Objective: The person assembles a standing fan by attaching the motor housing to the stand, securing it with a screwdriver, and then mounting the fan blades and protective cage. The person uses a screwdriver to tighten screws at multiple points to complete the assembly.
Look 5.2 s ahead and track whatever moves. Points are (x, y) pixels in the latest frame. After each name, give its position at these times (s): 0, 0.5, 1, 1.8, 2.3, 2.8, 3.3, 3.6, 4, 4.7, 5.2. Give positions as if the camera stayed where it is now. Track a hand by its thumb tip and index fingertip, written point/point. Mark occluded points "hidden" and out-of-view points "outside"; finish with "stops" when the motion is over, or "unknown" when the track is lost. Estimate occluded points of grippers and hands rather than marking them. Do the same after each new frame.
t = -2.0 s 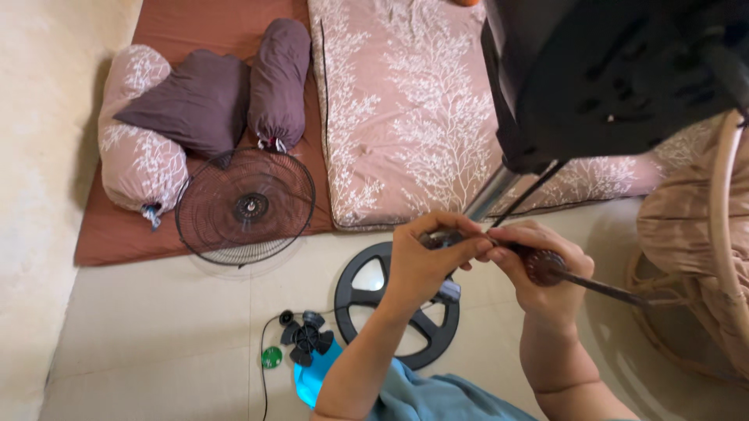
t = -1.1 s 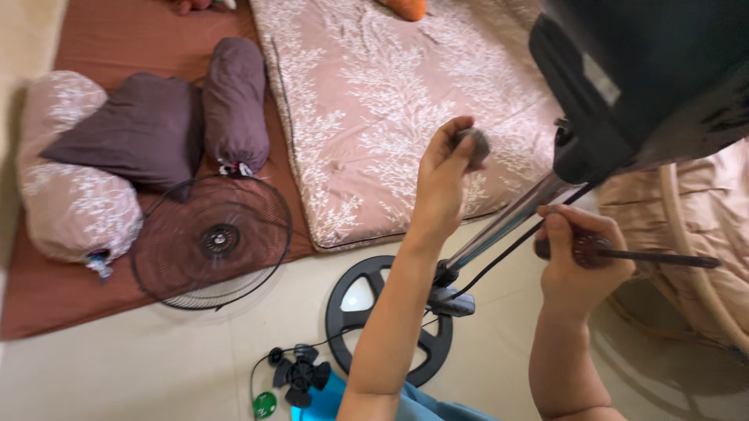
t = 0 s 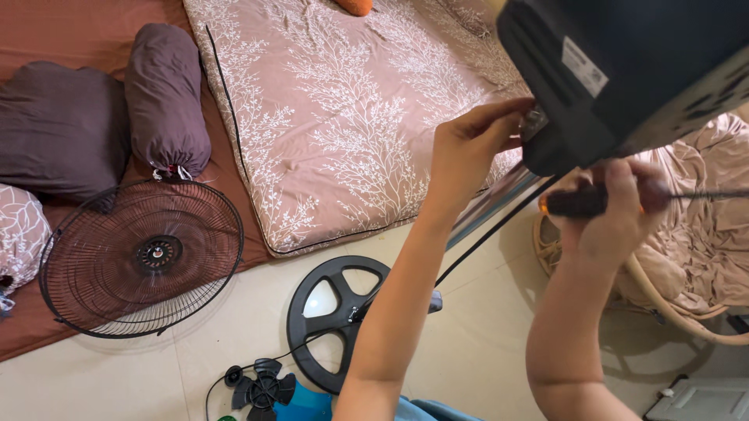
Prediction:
screwdriver with red and black handle: (653, 196) (618, 201) (641, 219) (655, 184) (593, 167) (588, 169) (602, 162) (602, 161) (600, 164) (584, 161) (580, 165)
left hand: (524, 114)/(528, 98) (518, 134)/(515, 111) (501, 151)/(488, 129) (485, 139)/(480, 124) (505, 129)/(505, 107) (508, 126)/(514, 105) (517, 119)/(515, 96) (511, 113)/(516, 99) (514, 127)/(513, 106) (492, 121)/(498, 107) (500, 121)/(504, 118)
right hand: (616, 164)/(625, 167) (565, 176)/(577, 180) (577, 191)/(589, 193) (634, 152)/(632, 151) (567, 138)/(582, 112) (570, 137)/(587, 107) (580, 128)/(584, 110) (574, 132)/(583, 111) (573, 134)/(578, 118) (566, 140)/(567, 130) (562, 145)/(565, 135)

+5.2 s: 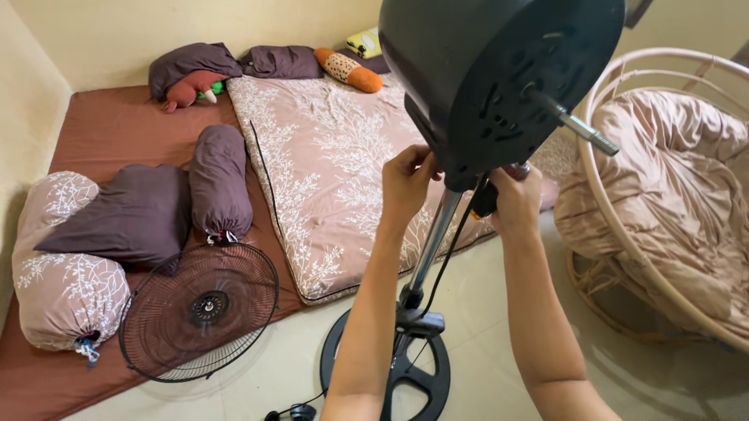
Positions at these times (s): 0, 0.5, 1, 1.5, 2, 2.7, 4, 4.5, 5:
screwdriver with red and black handle: (506, 180) (503, 179) (502, 178) (502, 175) (505, 175) (504, 176) (522, 177) stops
left hand: (435, 154)/(440, 152) (437, 158)/(437, 145) (433, 156)/(432, 143) (433, 156)/(433, 148) (434, 158)/(432, 146) (435, 156)/(433, 148) (454, 157)/(432, 129) (457, 153)/(456, 139) (459, 147)/(457, 141)
right hand: (488, 166)/(488, 158) (483, 164)/(482, 161) (480, 161)/(480, 155) (481, 159)/(481, 154) (482, 158)/(483, 154) (481, 159)/(483, 152) (497, 164)/(501, 143) stops

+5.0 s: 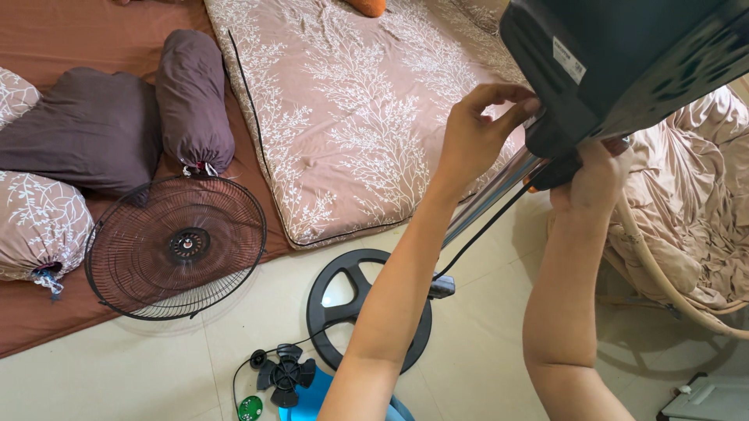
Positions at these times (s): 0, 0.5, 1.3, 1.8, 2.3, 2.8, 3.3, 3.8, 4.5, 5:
screwdriver with red and black handle: (604, 150) (604, 150) (612, 150) (613, 151) (615, 153) (611, 154) (607, 152) (604, 151) (601, 152) (629, 256)
left hand: (533, 104)/(528, 95) (530, 107)/(527, 97) (541, 105)/(537, 93) (537, 107)/(534, 90) (540, 111)/(531, 84) (531, 113)/(534, 101) (525, 112)/(530, 95) (526, 107)/(525, 102) (515, 122)/(513, 95) (409, 253)/(403, 242)
right hand: (577, 124)/(581, 105) (573, 128)/(582, 103) (582, 125)/(593, 104) (583, 123)/(593, 106) (581, 122)/(587, 106) (578, 126)/(586, 110) (573, 122)/(585, 103) (573, 125)/(584, 106) (574, 136)/(579, 115) (556, 224)/(558, 224)

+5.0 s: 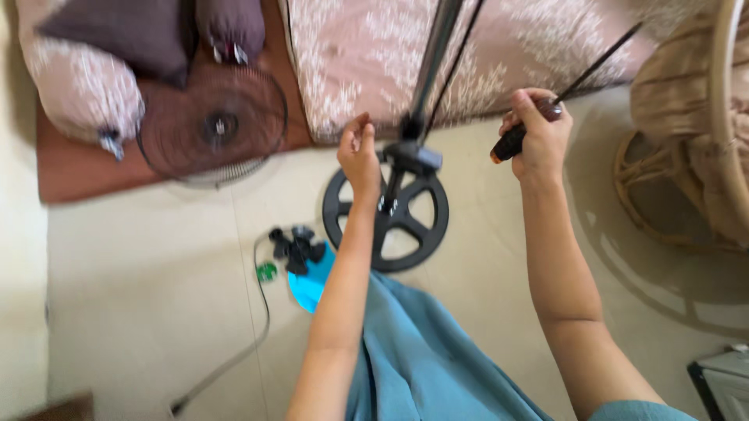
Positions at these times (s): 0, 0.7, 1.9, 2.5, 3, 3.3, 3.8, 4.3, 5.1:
screwdriver with red and black handle: (552, 108) (361, 282) (291, 317) (288, 294) stops
black fan blade hub: (298, 250) (298, 250) (302, 260) (320, 299) (311, 315) (303, 315) (318, 305) (386, 333) (640, 193)
round black locking knob: (276, 235) (276, 235) (276, 235) (276, 235) (291, 245) (306, 257) (368, 270) (440, 319) outside
left hand: (368, 127)/(366, 116) (303, 338)/(300, 334) (302, 327)/(302, 324) (314, 303)/(305, 303) (307, 318)/(303, 318) (300, 318)/(298, 318) (321, 321)/(306, 313) (389, 357)/(371, 341) (658, 254)/(601, 199)
right hand: (517, 94)/(522, 96) (365, 294)/(362, 281) (317, 263)/(325, 248) (337, 275)/(336, 276) (289, 245)/(294, 242) (308, 258)/(313, 256) (368, 275)/(360, 260) (428, 321)/(423, 299) outside/(739, 126)

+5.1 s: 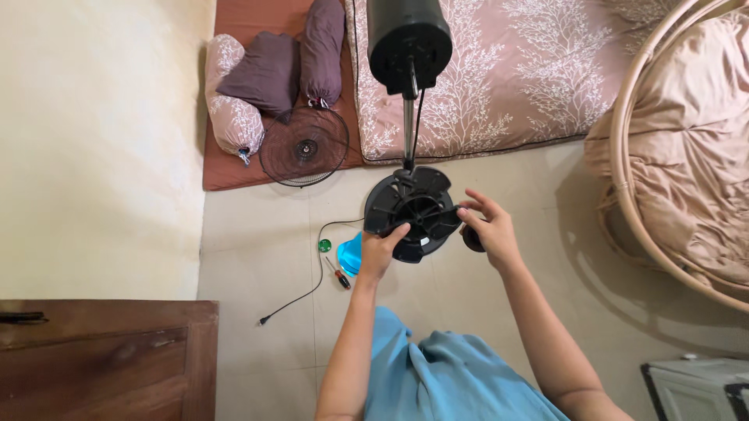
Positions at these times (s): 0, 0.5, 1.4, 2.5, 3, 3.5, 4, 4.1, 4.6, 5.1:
black fan blade hub: (413, 214) (402, 176) (358, 232) (359, 238) stops
round black locking knob: (474, 237) (450, 203) (375, 237) (350, 225) stops
black wire fan grille with open centre ring: (304, 147) (304, 147) (304, 147) (299, 178) (290, 185) (264, 209) (283, 221) (292, 208) (396, 111) (415, 68)
left hand: (408, 229)/(403, 215) (384, 179)/(379, 162) (321, 270)/(323, 271) (325, 268)/(327, 270) (312, 267)/(313, 267) (266, 322)/(268, 320) (223, 307)/(221, 302) (224, 293)/(222, 286) (298, 175)/(296, 167) (330, 142)/(329, 136)
right hand: (463, 214)/(466, 196) (438, 188)/(437, 185) (367, 231)/(369, 231) (328, 186)/(331, 189) (332, 193)/(334, 192) (351, 217)/(351, 214) (401, 218)/(403, 213) (418, 205)/(417, 199) (548, 124)/(528, 122) (565, 62)/(545, 62)

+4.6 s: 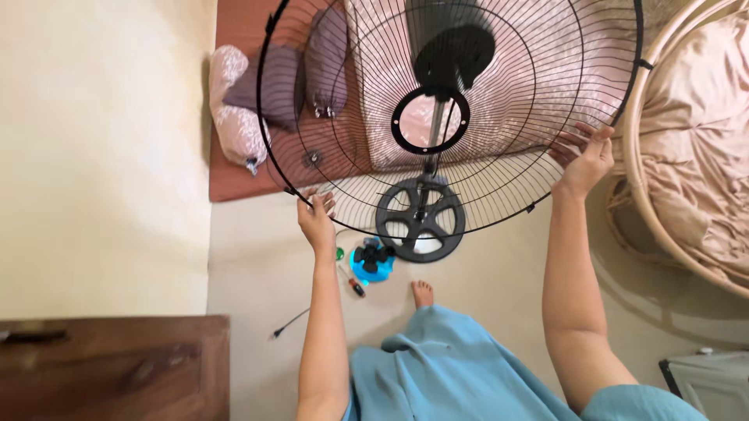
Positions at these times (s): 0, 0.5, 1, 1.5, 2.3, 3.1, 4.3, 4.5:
screwdriver with red and black handle: (352, 282) (352, 282) (352, 282) (352, 282) (352, 282) (352, 282) (344, 296) (342, 291)
black wire fan grille with open centre ring: (429, 120) (441, 75) (437, 80) (435, 92) (461, 104) hidden hidden hidden
left hand: (315, 196)/(312, 188) (348, 158)/(345, 151) (351, 157)/(349, 152) (351, 158)/(350, 153) (356, 177)/(330, 170) (333, 292)/(330, 291) (354, 303)/(349, 302) (351, 299)/(348, 298)
right hand: (611, 127)/(579, 127) (617, 59)/(587, 61) (596, 54)/(571, 56) (591, 70)/(566, 68) (559, 121)/(568, 115) (360, 268)/(361, 267) (355, 275)/(356, 275) (356, 290)/(362, 288)

